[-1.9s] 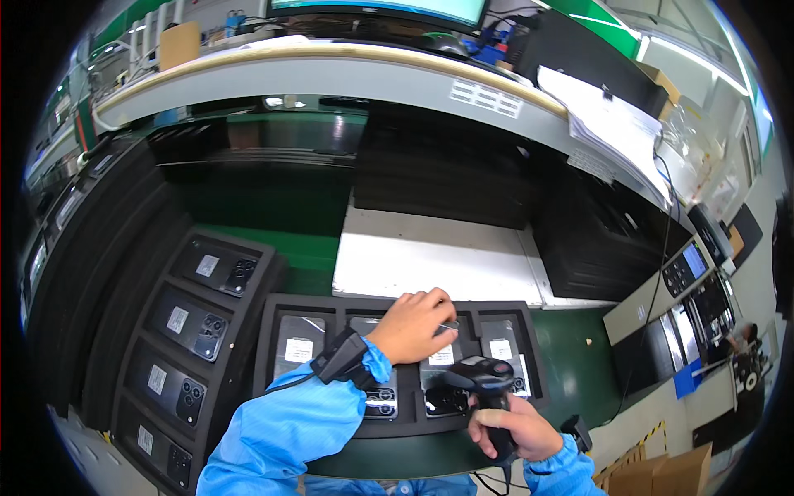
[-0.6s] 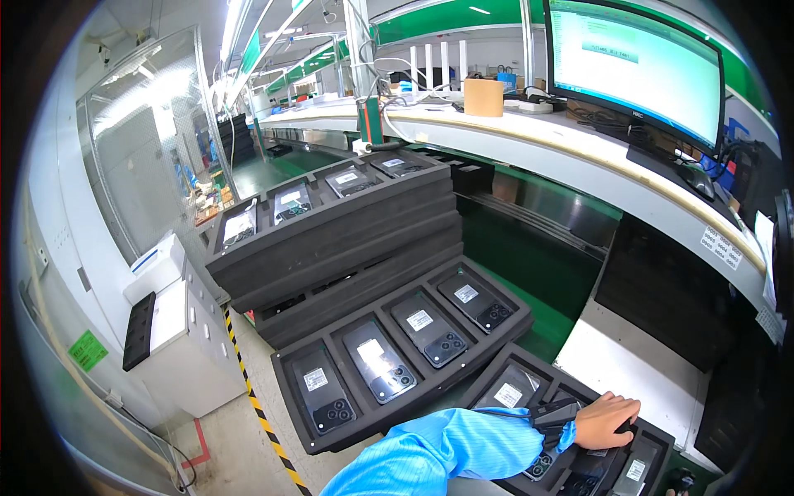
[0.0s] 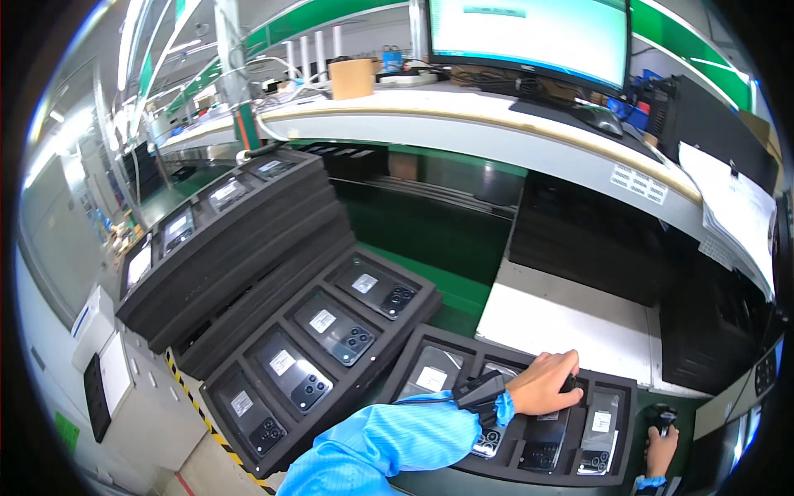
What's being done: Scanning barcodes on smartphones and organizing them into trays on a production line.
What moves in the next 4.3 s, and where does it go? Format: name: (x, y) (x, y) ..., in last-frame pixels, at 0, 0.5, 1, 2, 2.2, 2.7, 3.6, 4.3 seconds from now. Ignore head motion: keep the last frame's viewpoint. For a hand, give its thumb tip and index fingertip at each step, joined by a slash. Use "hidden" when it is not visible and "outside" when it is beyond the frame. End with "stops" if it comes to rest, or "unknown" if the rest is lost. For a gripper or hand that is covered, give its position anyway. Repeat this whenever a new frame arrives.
black handheld barcode scanner: (663, 422) (664, 422) (661, 422) (659, 431) (659, 431) (659, 431) (643, 419) (600, 433)
left hand: (576, 392)/(571, 373) (576, 397)/(570, 384) (573, 395)/(564, 387) (570, 391)/(571, 373) (568, 391)/(569, 372) (567, 390)/(563, 375) (503, 301)/(502, 294) (525, 380)/(523, 354)

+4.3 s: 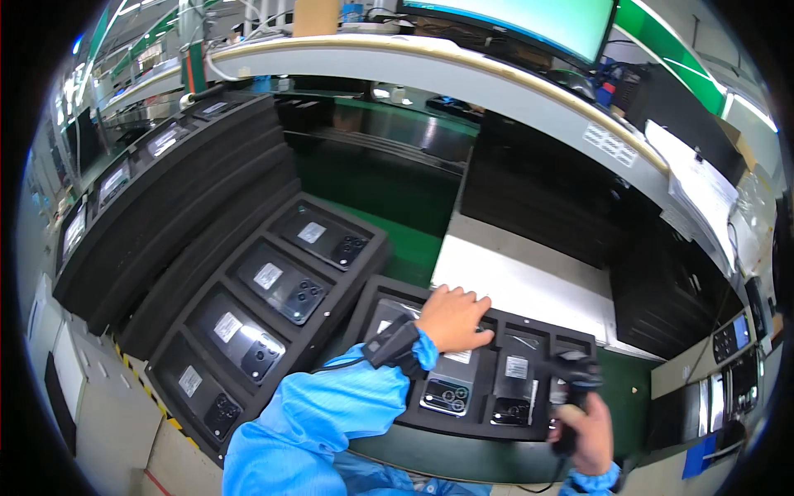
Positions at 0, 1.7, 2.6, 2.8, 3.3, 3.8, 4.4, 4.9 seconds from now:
black handheld barcode scanner: (573, 387) (627, 385) (625, 382) (624, 382) (628, 391) stops
dark smartphone with white sticker: (452, 372) (457, 364) (457, 365) (452, 364) (436, 359) (446, 358) (449, 360) (450, 367)
white printed barcode label: hidden hidden hidden hidden (721, 386) (729, 395) (472, 377) (477, 388)
left hand: (487, 334)/(483, 307) (486, 315)/(473, 307) (486, 316)/(474, 307) (483, 313)/(480, 296) (450, 308)/(466, 302) (462, 307)/(475, 300) (474, 307)/(485, 294) (483, 325)/(483, 298)
right hand: (561, 410)/(565, 395) (617, 386)/(624, 388) (615, 388)/(626, 391) (614, 383)/(624, 384) (672, 382)/(681, 379) (721, 388)/(714, 386) (469, 397)/(471, 417) (617, 407)/(638, 393)

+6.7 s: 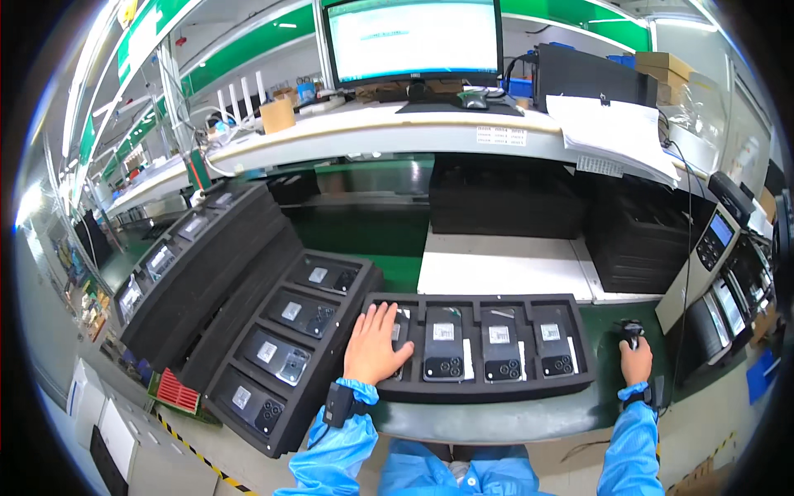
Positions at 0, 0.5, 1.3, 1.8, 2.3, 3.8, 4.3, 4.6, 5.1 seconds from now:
dark smartphone with white sticker: (396, 337) (396, 337) (396, 337) (396, 337) (394, 336) (380, 330) (394, 335) stops
white printed barcode label: hidden hidden hidden hidden (734, 321) (410, 344) (411, 352) stops
left hand: (409, 345)/(392, 306) (399, 341)/(390, 312) (379, 348)/(365, 335) (394, 358)/(376, 341) (402, 366)/(383, 339) (382, 351)/(369, 340) (405, 358)/(390, 346) (406, 362)/(395, 350) (401, 363)/(392, 352)
right hand: (625, 343)/(635, 339) (620, 343)/(630, 345) (617, 345)/(634, 333) (625, 350)/(643, 333) (725, 304)/(724, 300) (420, 364)/(426, 378) (442, 353)/(445, 355) (608, 346)/(610, 339) (602, 369)/(607, 358)

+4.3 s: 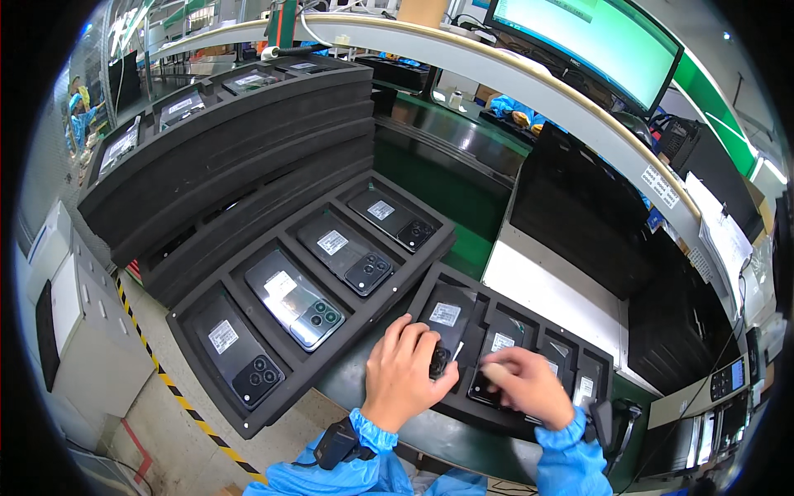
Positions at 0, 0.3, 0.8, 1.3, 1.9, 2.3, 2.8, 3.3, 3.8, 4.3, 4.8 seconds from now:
black foam phone tray: (521, 357) (521, 357) (521, 357) (521, 357) (521, 357) (521, 357) (521, 357) (520, 369) (548, 360) (563, 298) (570, 291)
dark smartphone with white sticker: (552, 363) (552, 363) (552, 363) (552, 363) (552, 363) (552, 363) (552, 363) (546, 380) (573, 370) (584, 303) (597, 299)
dark smartphone with white sticker: (499, 351) (499, 351) (499, 351) (499, 351) (499, 351) (499, 351) (499, 351) (496, 357) (528, 345) (551, 280) (566, 281)
dark smartphone with white sticker: (442, 325) (445, 328) (445, 328) (445, 328) (445, 328) (445, 328) (445, 328) (431, 332) (462, 309) (511, 255) (523, 260)
white printed barcode label: (517, 385) (517, 385) (517, 385) (517, 385) (517, 385) (517, 385) (517, 385) (515, 385) (550, 372) (567, 299) hidden
white printed barcode label: (458, 351) (458, 351) (458, 351) (458, 351) (458, 351) (458, 351) (458, 351) (446, 364) (480, 343) (523, 273) hidden
left hand: (445, 359)/(435, 339) (441, 362)/(436, 343) (437, 361)/(431, 345) (437, 361)/(431, 346) (438, 361)/(432, 346) (437, 358)/(431, 342) (440, 359)/(434, 342) (395, 355)/(383, 323) (401, 323)/(403, 289) (487, 261)/(479, 243) (507, 268)/(500, 252)
right hand: (488, 369)/(486, 370) (614, 418)/(618, 411) (594, 433)/(599, 424) (596, 433)/(600, 426) (596, 431)/(600, 425) (594, 431)/(597, 427) (599, 425)/(601, 424) (595, 426)/(589, 426) (611, 421)/(609, 409) (624, 345)/(618, 347) (609, 303)/(594, 307)

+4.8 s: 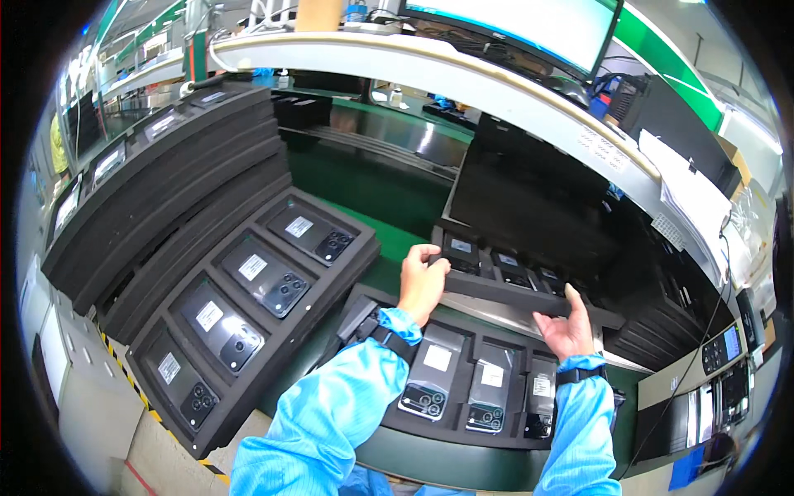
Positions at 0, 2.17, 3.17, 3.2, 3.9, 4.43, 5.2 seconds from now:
black handheld barcode scanner: hidden hidden (605, 406) (604, 405) (580, 405) (588, 395) (588, 395)
left hand: (445, 265)/(437, 248) (505, 321)/(502, 319) (487, 336)/(492, 315) (487, 336)/(491, 316) (480, 335)/(479, 323) (553, 383)/(554, 363) (545, 372)/(541, 353)
right hand: (569, 285)/(554, 291) (507, 187)/(517, 163) (596, 415)/(621, 402) (597, 415)/(620, 402) (560, 418)/(589, 388) (581, 404)/(602, 380) (582, 405)/(603, 382)

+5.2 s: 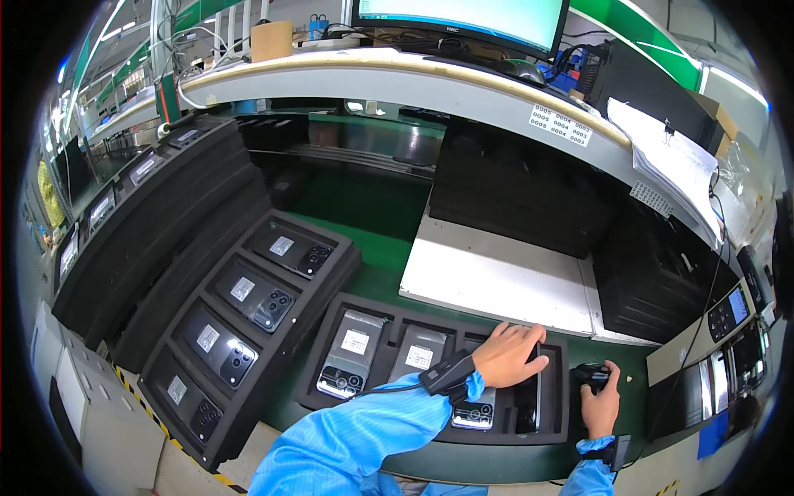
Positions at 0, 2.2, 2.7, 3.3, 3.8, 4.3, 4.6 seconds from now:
white printed barcode label: hidden hidden (740, 369) (552, 402) (543, 410) (552, 414) (552, 414)
left hand: (542, 360)/(536, 341) (546, 358)/(541, 339) (544, 360)/(539, 340) (533, 360)/(531, 340) (531, 364)/(535, 338) (497, 300)/(496, 273) (404, 232)/(390, 220)

